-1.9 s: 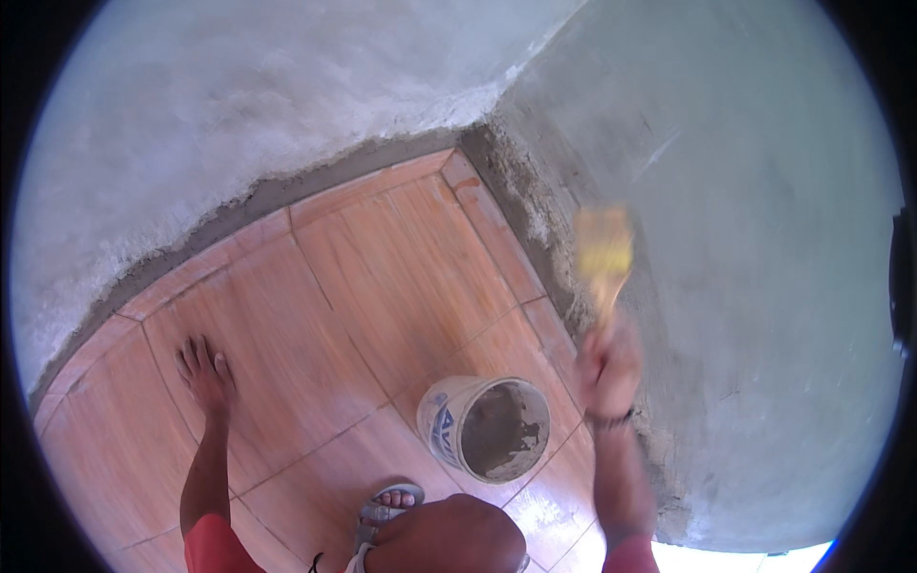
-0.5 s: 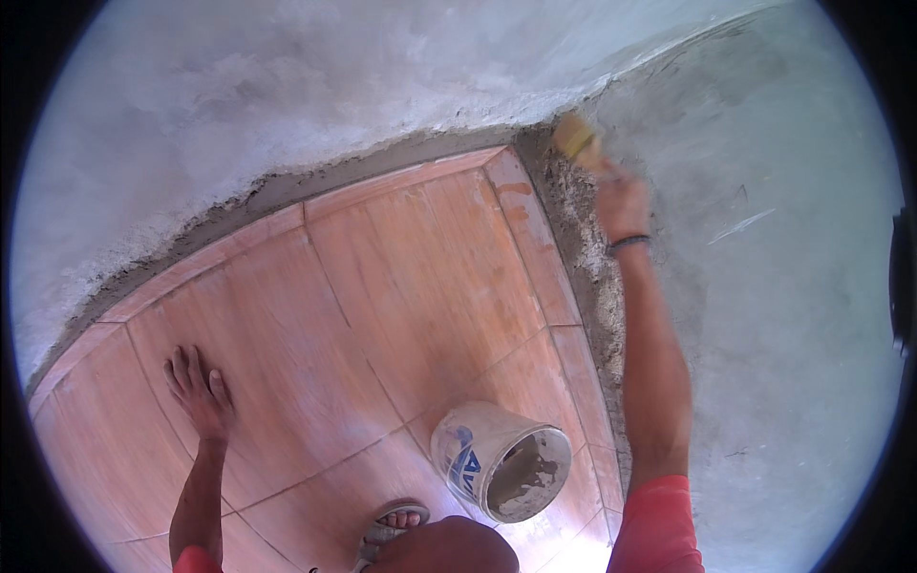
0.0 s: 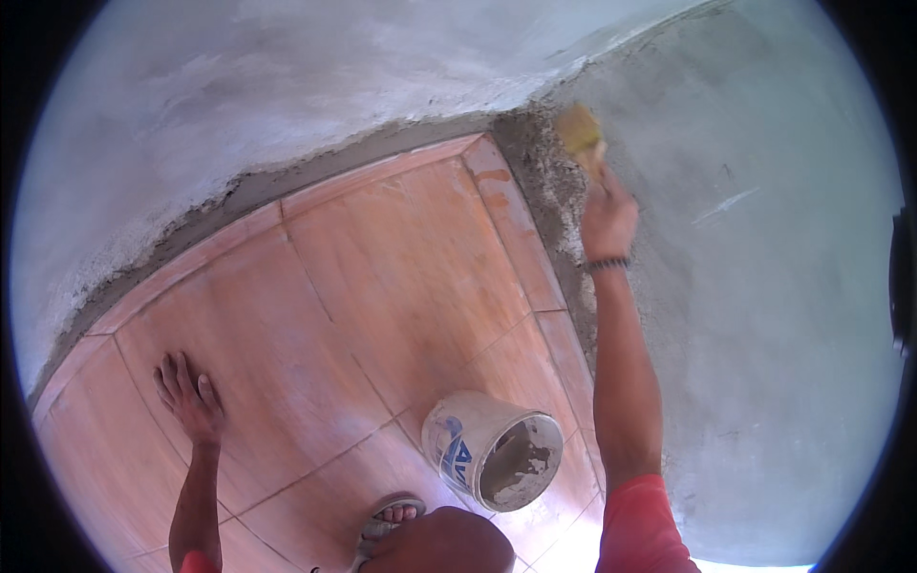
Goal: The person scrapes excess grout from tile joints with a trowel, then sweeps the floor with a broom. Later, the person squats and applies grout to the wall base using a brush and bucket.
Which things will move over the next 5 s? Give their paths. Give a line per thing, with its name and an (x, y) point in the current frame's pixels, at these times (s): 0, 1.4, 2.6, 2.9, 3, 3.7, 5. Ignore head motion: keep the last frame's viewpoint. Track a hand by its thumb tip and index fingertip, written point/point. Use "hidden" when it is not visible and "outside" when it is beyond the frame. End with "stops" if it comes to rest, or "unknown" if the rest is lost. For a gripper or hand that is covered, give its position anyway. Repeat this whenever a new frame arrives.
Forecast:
wooden-handled paint brush: (585, 145) (677, 183) (496, 448) (508, 483) (515, 479) (647, 206) (632, 458)
right hand: (598, 190)/(605, 167) (617, 149)/(624, 154) (495, 479)/(494, 468) (538, 508)/(538, 499) (537, 511)/(535, 504) (649, 263)/(647, 258) (618, 490)/(619, 483)

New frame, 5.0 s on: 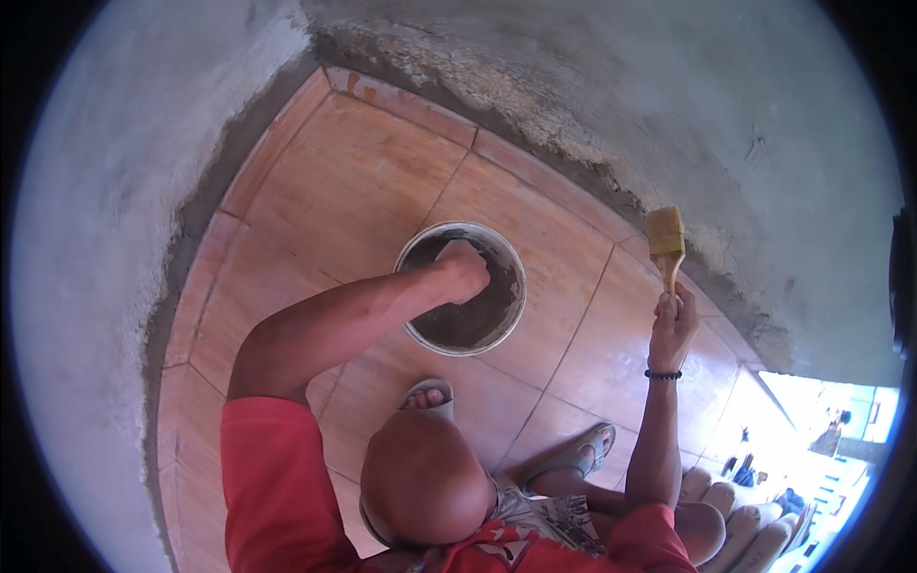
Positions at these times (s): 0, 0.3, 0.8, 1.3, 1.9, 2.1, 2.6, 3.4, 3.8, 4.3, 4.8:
wooden-handled paint brush: (666, 246) (663, 264) (664, 265) (650, 249) (629, 248) (628, 240) (647, 243) (635, 226) (633, 223) (609, 213) (518, 190)
rectangular metal trowel: hidden hidden (477, 308) (509, 313) (493, 296) (491, 283) (446, 304) (470, 314) (498, 286) (302, 295) (215, 442)
left hand: (462, 286)/(464, 284) (446, 285)/(449, 282) (448, 292)/(442, 290) (450, 286)/(451, 273) (437, 298)/(440, 281) (432, 284)/(439, 273) (413, 282)/(413, 275) (426, 293)/(427, 283) (432, 287)/(436, 280) (285, 314)/(292, 300) (230, 452)/(230, 449)
right hand: (667, 296)/(668, 287) (662, 313)/(663, 305) (663, 315)/(665, 304) (649, 305)/(653, 291) (633, 310)/(640, 295) (631, 304)/(640, 288) (630, 302)/(641, 285) (637, 297)/(644, 281) (636, 295)/(641, 277) (625, 277)/(625, 261) (562, 252)/(559, 230)

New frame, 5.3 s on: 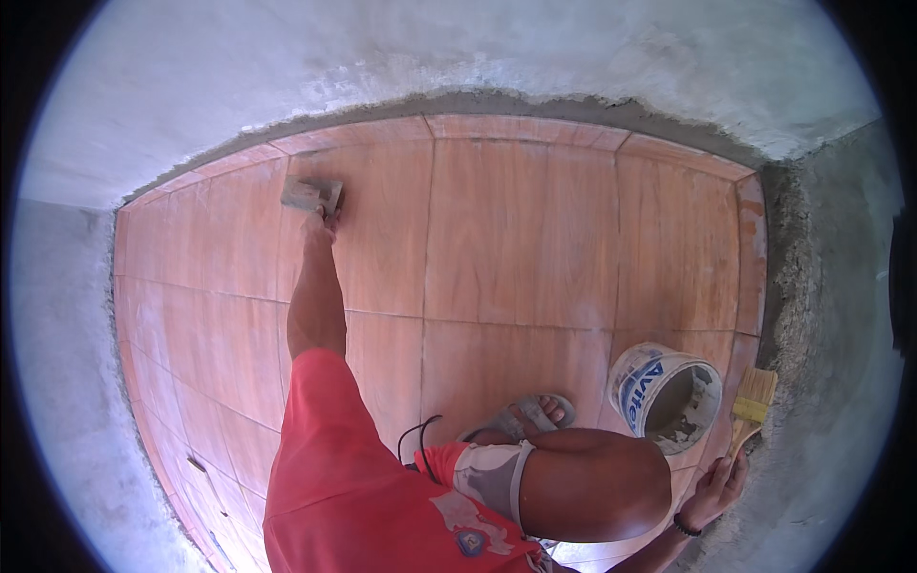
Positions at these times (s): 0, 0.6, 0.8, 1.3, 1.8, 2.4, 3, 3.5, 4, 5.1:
wooden-handled paint brush: (751, 408) (705, 450) (679, 407) (674, 438) (833, 326) (804, 271) (790, 368) (785, 364) (778, 340) (667, 417)
left hand: (323, 207)/(326, 206) (396, 242)/(376, 226) (464, 226)/(449, 203) (475, 211)/(457, 192) (475, 212)/(459, 195) (471, 218)/(464, 203) (470, 219)/(463, 204) (471, 216)/(463, 201) (474, 211)/(462, 199) (479, 206)/(463, 196)
right hand: (730, 462)/(738, 449) (717, 491)/(723, 478) (687, 434)/(690, 428) (670, 481)/(675, 472) (805, 364)/(805, 354) (789, 291)/(797, 287) (776, 386)/(783, 381) (765, 393)/(774, 388) (762, 381)/(773, 374) (661, 459)/(669, 452)

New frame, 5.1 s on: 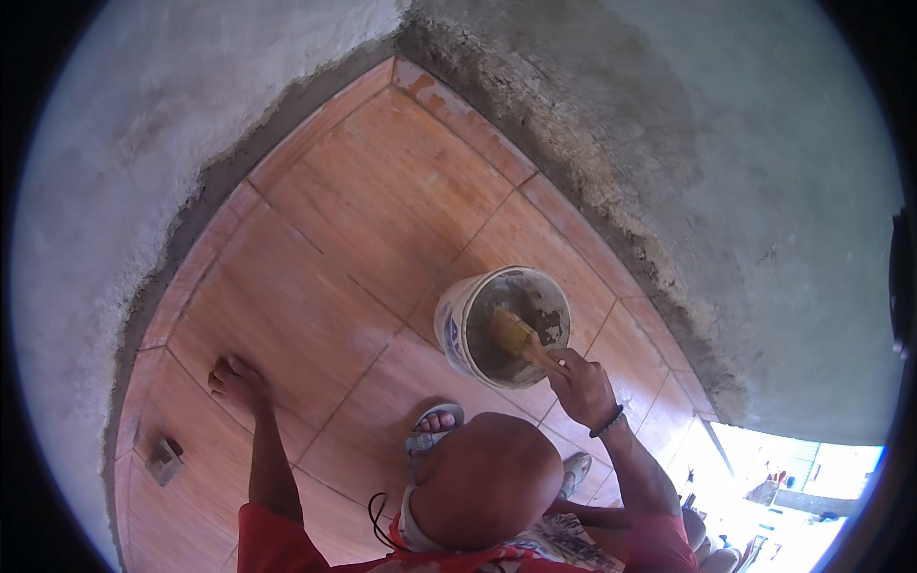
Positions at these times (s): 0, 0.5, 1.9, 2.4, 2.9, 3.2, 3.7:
wooden-handled paint brush: (519, 338) (579, 258) (664, 287) (691, 317) (682, 269) (670, 245) (646, 234)
right hand: (555, 372)/(556, 357) (585, 314)/(578, 305) (626, 295)/(636, 289) (683, 348)/(686, 338) (645, 289)/(663, 281) (667, 298)/(673, 286) (629, 277)/(636, 259)

